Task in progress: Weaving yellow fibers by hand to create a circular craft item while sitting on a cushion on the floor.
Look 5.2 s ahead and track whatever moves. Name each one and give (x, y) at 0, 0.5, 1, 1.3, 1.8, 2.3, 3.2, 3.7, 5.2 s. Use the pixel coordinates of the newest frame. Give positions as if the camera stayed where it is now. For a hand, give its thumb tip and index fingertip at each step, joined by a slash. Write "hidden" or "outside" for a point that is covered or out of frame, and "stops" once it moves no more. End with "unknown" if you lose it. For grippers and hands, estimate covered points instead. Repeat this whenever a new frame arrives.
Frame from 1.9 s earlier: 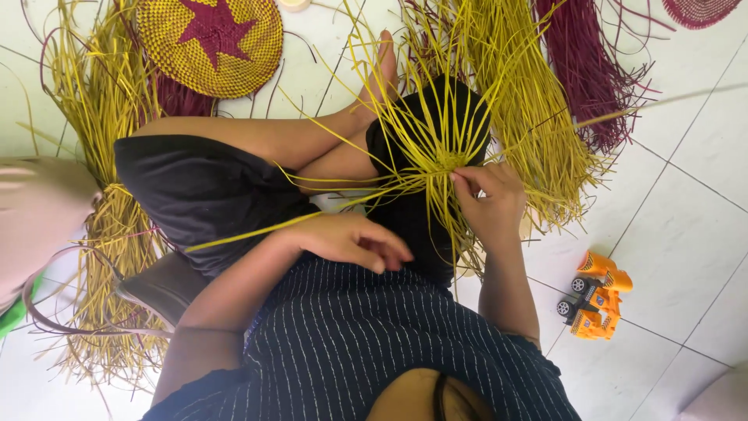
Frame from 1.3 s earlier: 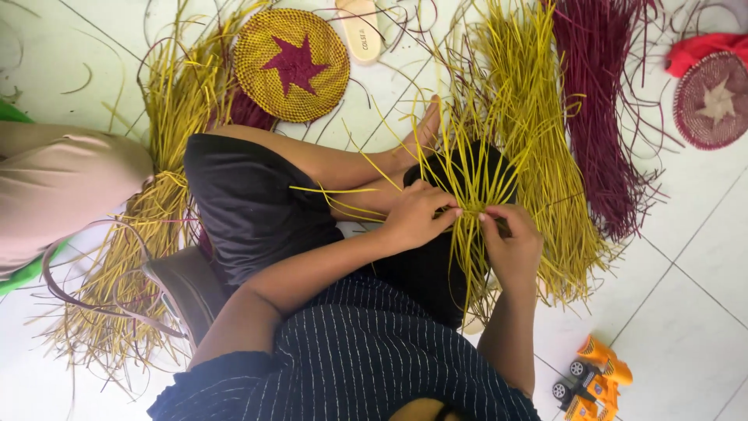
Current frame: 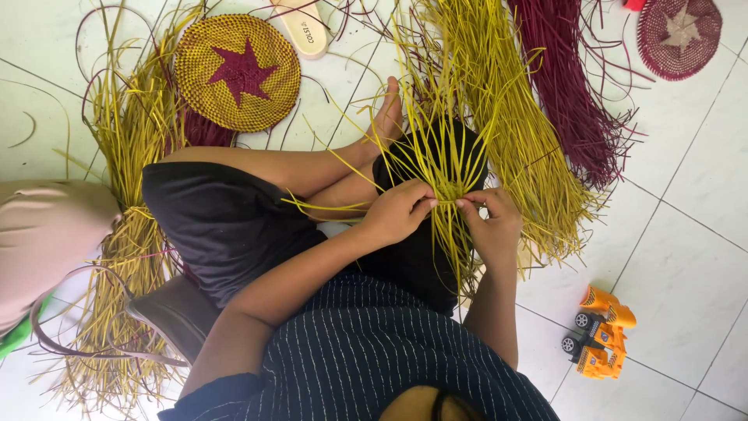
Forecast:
right hand: (457, 200)/(466, 198) (457, 199)/(463, 197) (455, 199)/(462, 196) (458, 198)/(464, 198) (526, 174)/(532, 180) (473, 200)/(478, 197) (440, 222)/(439, 221) (435, 222)/(436, 225) (436, 228)/(437, 231)

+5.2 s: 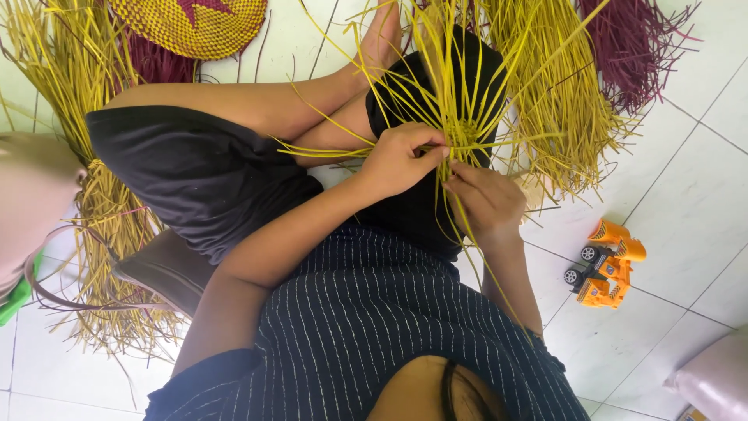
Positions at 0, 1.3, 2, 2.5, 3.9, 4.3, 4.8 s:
right hand: (445, 178)/(447, 181) (455, 153)/(452, 147) (450, 168)/(455, 168) (483, 181)/(461, 177) (474, 171)/(459, 163) (457, 170)/(454, 165) (447, 195)/(441, 186)

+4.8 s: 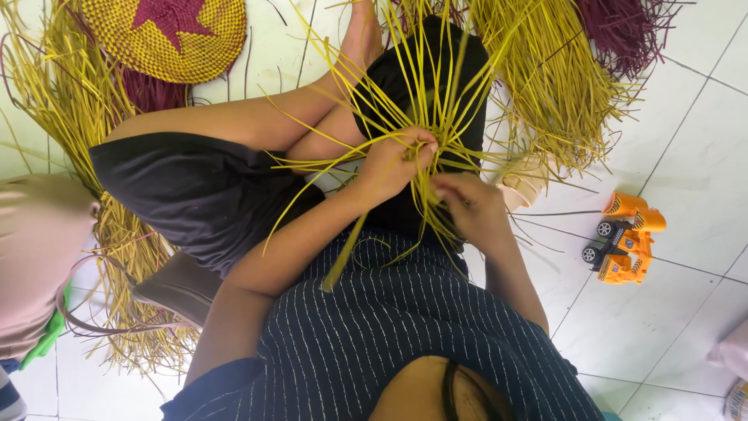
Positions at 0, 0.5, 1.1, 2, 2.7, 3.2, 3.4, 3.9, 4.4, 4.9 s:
yellow woven piece with radiating fibers: (437, 140) (434, 140) (430, 142) (433, 145) (433, 143) (429, 146) (427, 145) (422, 146) (426, 139) (428, 137)
left hand: (434, 147)/(437, 141) (437, 152)/(435, 152) (434, 157)/(429, 155) (434, 150)/(428, 152) (441, 149)/(438, 147) (435, 141)/(429, 144) (432, 137)/(428, 142) (385, 58)/(392, 70) (417, 150)/(407, 154) (415, 149)/(405, 158)
right hand: (437, 189)/(430, 181) (456, 163)/(444, 147) (435, 149)/(435, 146) (449, 153)/(457, 149) (449, 159)/(434, 144) (435, 172)/(439, 172) (440, 188)/(435, 186) (415, 173)/(443, 195) (416, 168)/(436, 195) (412, 177)/(443, 191)

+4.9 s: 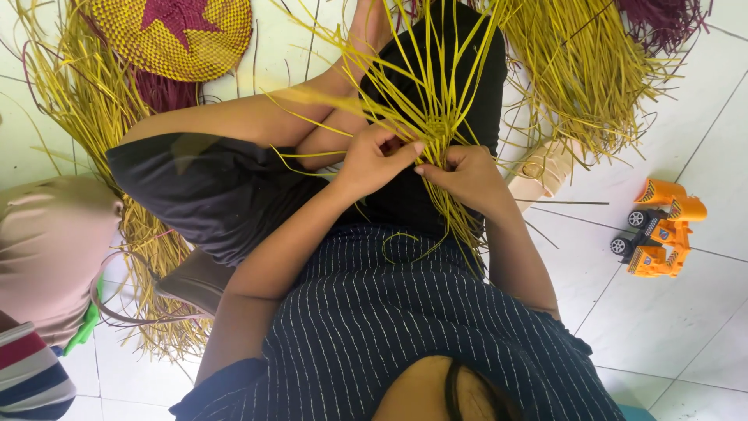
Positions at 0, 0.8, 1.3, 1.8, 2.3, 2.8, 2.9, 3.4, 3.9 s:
yellow woven piece with radiating fibers: (438, 129) (437, 131) (442, 133) (442, 135) (441, 133) (435, 144) (436, 151) (430, 160) (432, 149)
single yellow fiber strand: hidden hidden hidden hidden hidden outside outside (279, 219) (347, 165)
left hand: (424, 142)/(414, 151) (440, 145)/(436, 132) (448, 127)/(445, 133) (449, 137)/(444, 138) (447, 136)/(443, 139) (441, 106)/(446, 143) (438, 95)/(446, 147) (387, 133)/(394, 120) (377, 188)/(380, 157)
right hand: (422, 171)/(455, 185) (423, 165)/(447, 184) (479, 195)/(490, 191) (626, 148)/(623, 145) (585, 76)/(581, 79) outside (638, 288)/(615, 239) (460, 165)/(463, 160) (488, 133)/(491, 135)

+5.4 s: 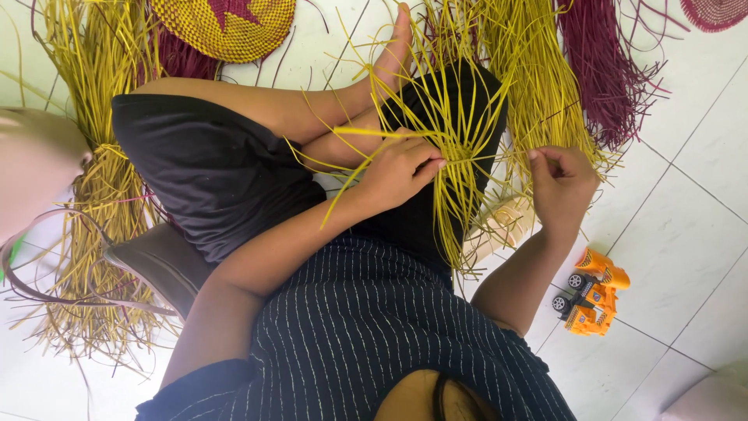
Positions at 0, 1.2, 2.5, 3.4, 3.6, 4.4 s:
yellow woven piece with radiating fibers: (456, 158) (458, 156) (454, 172) (447, 182) (449, 181) (470, 162)
left hand: (441, 161)/(437, 161) (449, 162)/(444, 164) (447, 189)/(438, 183) (434, 188)/(423, 189) (439, 187)/(429, 189) (457, 167)/(448, 170)
right hand: (532, 151)/(536, 152) (469, 162)/(475, 156) (464, 179)/(470, 180) (452, 190)/(457, 194) (456, 188)/(462, 191) (473, 173)/(478, 173)

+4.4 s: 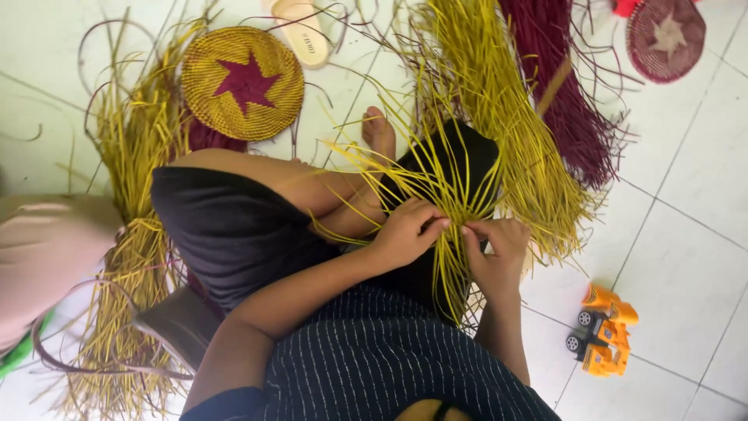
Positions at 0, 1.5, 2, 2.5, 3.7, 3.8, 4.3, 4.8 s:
left hand: (448, 221)/(440, 224) (440, 224)/(437, 222) (432, 213)/(429, 216) (438, 212)/(436, 215) (450, 217)/(448, 217) (449, 221)/(452, 219) (452, 219)/(457, 217) (455, 221)/(452, 221)
right hand: (463, 224)/(467, 225) (439, 248)/(454, 247) (464, 230)/(467, 229) (474, 235)/(469, 229) (456, 220)/(456, 216) (456, 215)/(457, 211) (463, 244)/(454, 231) (466, 222)/(461, 218)

